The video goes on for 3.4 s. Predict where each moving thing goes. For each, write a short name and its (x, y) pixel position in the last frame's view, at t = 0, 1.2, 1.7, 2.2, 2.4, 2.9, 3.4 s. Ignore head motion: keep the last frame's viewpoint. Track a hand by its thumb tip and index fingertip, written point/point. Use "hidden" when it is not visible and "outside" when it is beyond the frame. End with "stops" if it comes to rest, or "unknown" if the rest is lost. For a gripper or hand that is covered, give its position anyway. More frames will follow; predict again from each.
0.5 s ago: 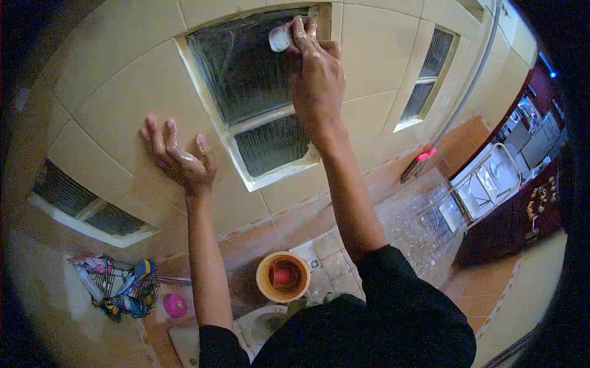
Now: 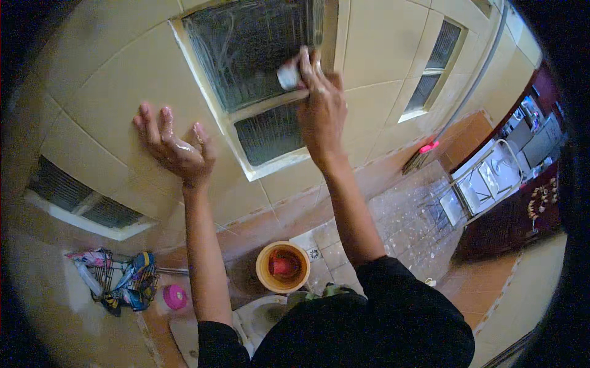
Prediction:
small white scrub brush: (291, 75) (297, 90) (291, 73) (299, 103) (296, 62) (300, 90) (297, 72)
right hand: (311, 96)/(301, 51) (310, 97)/(305, 58) (306, 93)/(298, 55) (312, 105)/(305, 66) (306, 93)/(299, 46) (309, 101)/(302, 60) (311, 97)/(301, 54)

